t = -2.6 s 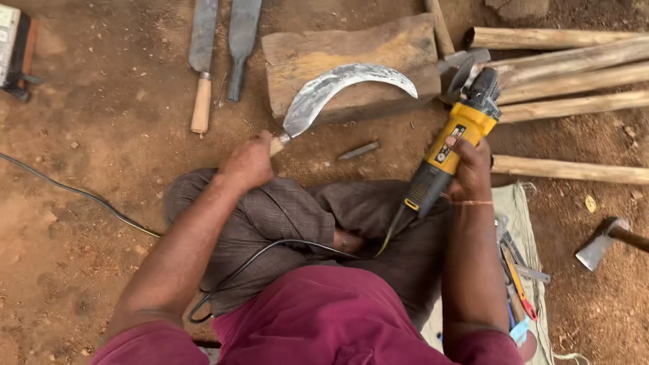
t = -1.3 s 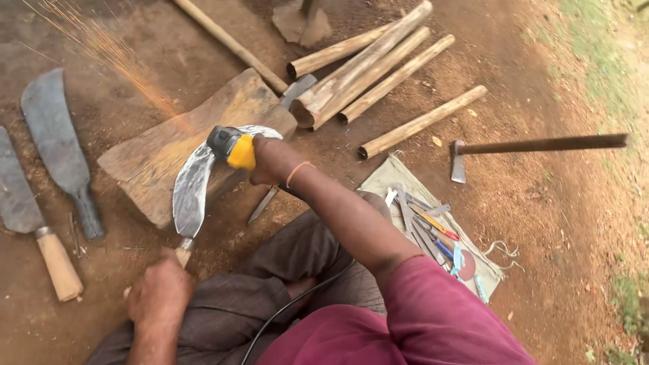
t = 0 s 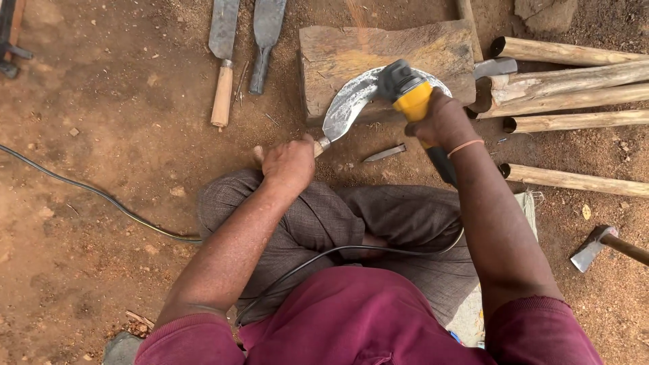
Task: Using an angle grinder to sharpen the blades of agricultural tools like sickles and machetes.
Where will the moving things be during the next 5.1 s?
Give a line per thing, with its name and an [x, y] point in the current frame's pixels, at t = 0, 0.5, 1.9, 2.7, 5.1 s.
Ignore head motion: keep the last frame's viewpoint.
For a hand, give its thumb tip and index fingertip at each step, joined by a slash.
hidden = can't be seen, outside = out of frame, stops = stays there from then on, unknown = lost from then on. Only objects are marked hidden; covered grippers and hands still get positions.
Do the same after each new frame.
curved sickle with wooden handle: [348, 101] [352, 101] [348, 98] [369, 102] [257, 93]
yellow and black angle grinder: [416, 103] [421, 99] [391, 125] [504, 158] [398, 73]
left hand: [303, 158]/[301, 150] [306, 161]/[303, 148] [305, 160]/[303, 148] [311, 176]/[309, 143] [132, 21]/[147, 24]
right hand: [408, 132]/[426, 102] [412, 128]/[431, 104] [389, 155]/[408, 121] [476, 165]/[499, 137] [395, 93]/[406, 58]

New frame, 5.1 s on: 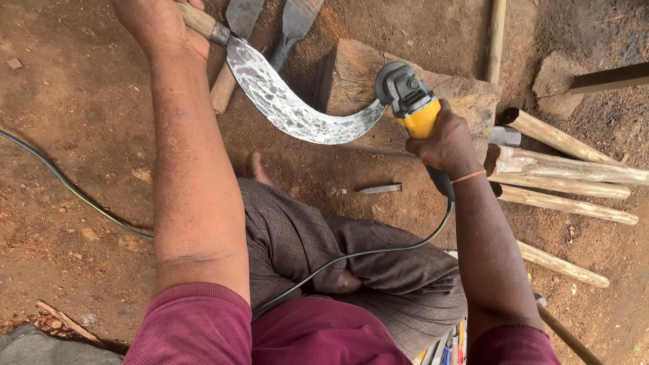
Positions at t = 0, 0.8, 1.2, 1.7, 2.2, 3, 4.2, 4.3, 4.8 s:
curved sickle with wooden handle: [272, 97] [273, 99] [271, 96] [272, 98] [271, 96] [271, 96] [305, 95] [308, 101] [291, 111]
yellow and black angle grinder: [423, 122] [426, 126] [423, 127] [415, 136] [407, 140] [405, 142] [478, 148] [483, 159] [415, 134]
left hand: outside outside outside outside outside outside outside outside/[176, 8] [154, 43]/[168, 68]
right hand: [413, 141]/[435, 109] [414, 147]/[437, 117] [410, 150]/[432, 119] [406, 155]/[428, 123] [400, 161]/[422, 130] [399, 162]/[419, 133] [453, 161]/[470, 137] [456, 168]/[477, 141] [397, 148]/[417, 121]

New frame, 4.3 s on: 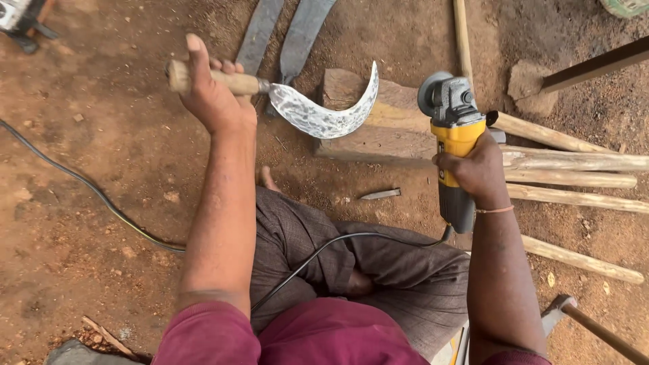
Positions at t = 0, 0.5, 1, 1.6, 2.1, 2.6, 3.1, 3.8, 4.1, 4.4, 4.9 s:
curved sickle with wooden handle: [302, 113] [291, 125] [292, 121] stops
yellow and black angle grinder: [457, 145] [400, 137] [396, 135] [394, 133] [392, 138] [396, 130] [393, 134] [386, 141] [387, 141] [390, 140] [398, 135]
left hand: [194, 46]/[199, 54] [184, 83]/[194, 101] [197, 81]/[194, 100] stops
right hand: [435, 156]/[449, 131] [386, 150]/[400, 126] [381, 152]/[392, 123] [383, 149]/[396, 123] [384, 151]/[400, 120] [387, 144]/[401, 118] [384, 150]/[397, 119] [376, 157]/[388, 129] [373, 157]/[387, 130] [376, 157]/[390, 130] [386, 149]/[398, 125]

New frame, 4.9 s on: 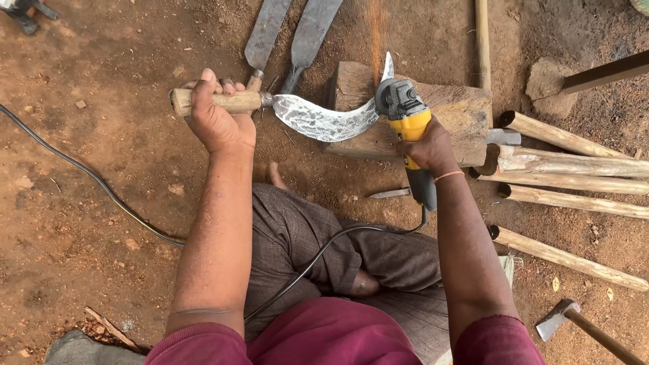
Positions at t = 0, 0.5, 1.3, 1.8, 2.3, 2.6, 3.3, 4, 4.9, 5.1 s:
curved sickle with wooden handle: [307, 118] [307, 116] [306, 113] [365, 146] [428, 167] [324, 130] [317, 122] stops
yellow and black angle grinder: [413, 133] [404, 138] [402, 138] [475, 179] [480, 200] [446, 181] [397, 145] [398, 142] [386, 144] [399, 141]
left hand: [210, 73]/[207, 91] [210, 71]/[203, 88] [212, 70]/[206, 87] [309, 161]/[288, 154] [384, 209]/[364, 200] [200, 110]/[217, 120] [213, 98]/[218, 113] [218, 99]/[219, 115] stops
right hand: [399, 148]/[413, 123] [394, 155]/[406, 124] [393, 156]/[406, 121] [466, 177]/[468, 156] [476, 199]/[474, 179] [436, 182]/[441, 164] [381, 160]/[394, 140] [383, 157]/[397, 137] [376, 161]/[392, 136] [383, 157]/[393, 137]

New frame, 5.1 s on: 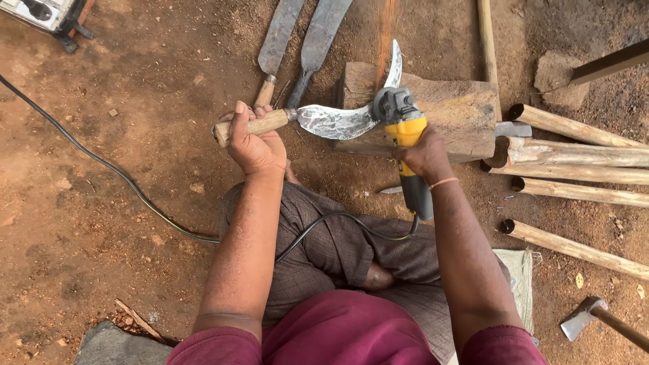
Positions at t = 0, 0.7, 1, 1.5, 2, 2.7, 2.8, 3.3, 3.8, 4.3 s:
yellow and black angle grinder: [408, 139] [395, 145] [381, 144] [384, 144] [382, 145] [399, 143] [406, 138] [411, 137] [417, 129] [412, 134]
right hand: [393, 155]/[401, 136] [385, 161]/[399, 134] [375, 163]/[390, 135] [377, 164]/[391, 132] [371, 164]/[383, 129] [390, 159]/[402, 133] [396, 154]/[405, 132] [400, 150]/[412, 127] [405, 144]/[418, 122] [402, 147]/[412, 124]

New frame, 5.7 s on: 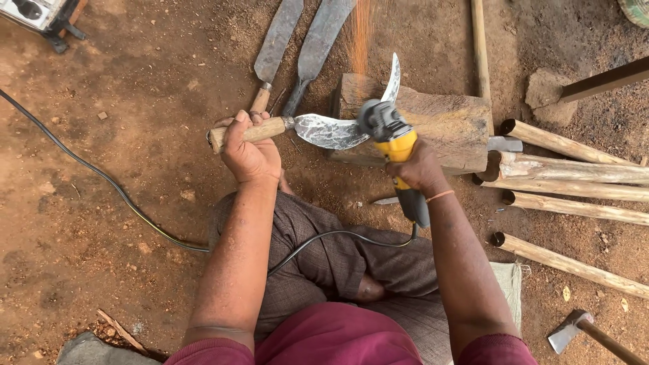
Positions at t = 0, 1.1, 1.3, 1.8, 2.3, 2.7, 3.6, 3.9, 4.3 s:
curved sickle with wooden handle: [327, 132] [389, 150] [407, 171] [426, 186] [407, 177] [387, 172] [378, 148] [380, 148] [385, 145]
yellow and black angle grinder: [398, 149] [493, 225] [500, 254] [498, 251] [507, 248] [502, 246] [499, 246] [506, 248] [500, 247]
left hand: [242, 114]/[233, 119] [343, 202]/[330, 192] [390, 256]/[374, 245] [394, 253]/[379, 238] [302, 229]/[318, 188] [351, 223]/[352, 214] [339, 219]/[331, 197] [342, 227]/[330, 191] [349, 231]/[334, 198]
right hand: [387, 167]/[395, 144] [492, 225]/[487, 197] [513, 257]/[497, 227] [512, 252]/[495, 223] [520, 249]/[502, 223] [517, 244]/[497, 223] [507, 244]/[491, 225] [518, 246]/[503, 226] [509, 246]/[495, 226]

